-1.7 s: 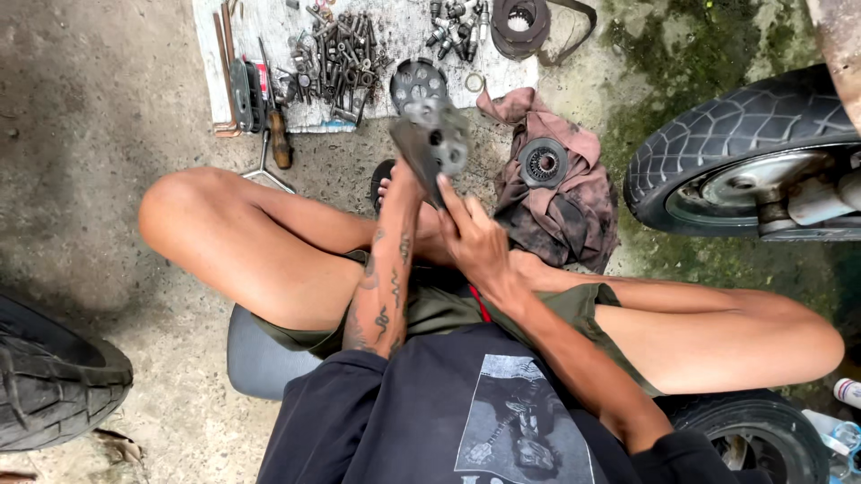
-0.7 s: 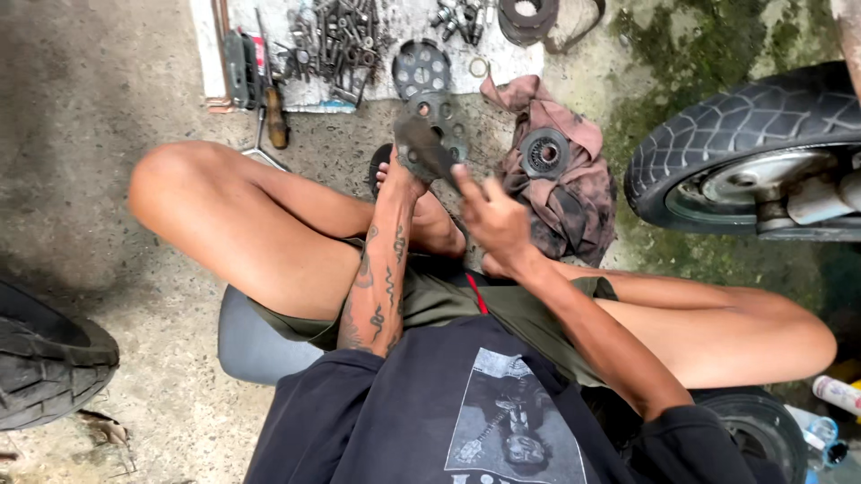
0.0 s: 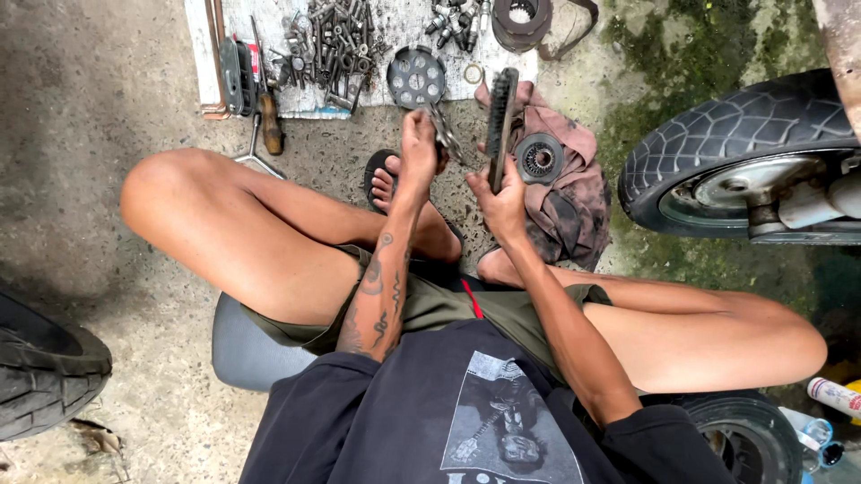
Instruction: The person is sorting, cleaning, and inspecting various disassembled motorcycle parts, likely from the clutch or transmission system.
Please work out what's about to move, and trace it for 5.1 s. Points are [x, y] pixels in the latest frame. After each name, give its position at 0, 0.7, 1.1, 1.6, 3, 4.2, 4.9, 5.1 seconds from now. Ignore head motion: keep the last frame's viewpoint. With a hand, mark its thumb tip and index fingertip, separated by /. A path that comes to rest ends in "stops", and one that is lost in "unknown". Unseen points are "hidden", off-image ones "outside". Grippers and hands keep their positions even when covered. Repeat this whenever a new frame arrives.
perforated metal gear disc with shaft: [445, 136] [473, 138] [448, 126] [459, 143] [455, 149] [451, 143] [456, 157] [461, 148]
wire brush with dark handle: [500, 128] [534, 109] [484, 122] [530, 113] [483, 111] [480, 119] [506, 121] [521, 115]
left hand: [425, 115]/[429, 113] [448, 119]/[451, 123] [430, 124]/[426, 114] [443, 133]/[444, 121] [439, 140]/[449, 129] [436, 137]/[440, 131] [449, 128]/[449, 138] [445, 122]/[447, 122]
right hand: [469, 172]/[482, 148] [501, 141]/[505, 147] [486, 161]/[497, 135] [512, 141]/[527, 114] [487, 155]/[489, 125] [486, 158]/[491, 129] [487, 159]/[492, 141] [491, 156]/[500, 136]

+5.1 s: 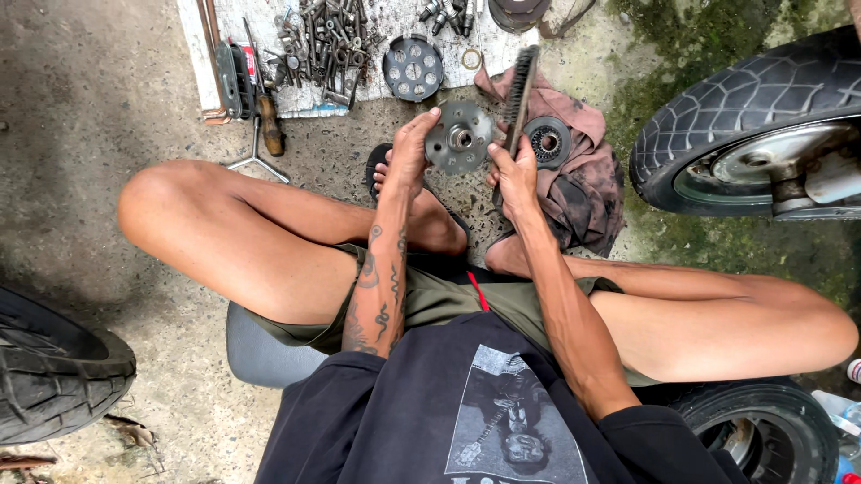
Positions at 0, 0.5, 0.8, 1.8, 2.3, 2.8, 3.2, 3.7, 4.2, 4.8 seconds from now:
perforated metal gear disc with shaft: [459, 138] [451, 141] [448, 144] [452, 137] [459, 149] [455, 131] [447, 137] [441, 133] [440, 136] [436, 138]
wire brush with dark handle: [519, 101] [477, 107] [502, 106] [492, 101] [507, 111] [489, 112] [476, 110] [524, 131] [588, 46] [588, 46]
round splined clutch hub: [546, 142] [546, 142] [546, 142] [546, 142] [546, 142] [546, 142] [546, 142] [546, 142] [541, 143] [519, 162]
left hand: [439, 113]/[443, 113] [438, 122]/[442, 112] [436, 124]/[443, 117] [438, 120]/[446, 118] [440, 125]/[444, 123] [441, 120]/[445, 111] [430, 126]/[437, 117] [428, 121]/[436, 118] [421, 123]/[429, 120] [420, 131]/[425, 126]
right hand: [490, 145]/[499, 124] [487, 144]/[491, 115] [500, 139]/[510, 117] [497, 142]/[502, 111] [493, 140]/[491, 150] [498, 142]/[506, 114] [485, 146]/[492, 116] [534, 135]/[524, 135] [569, 109]/[574, 93] [526, 138]/[528, 133]

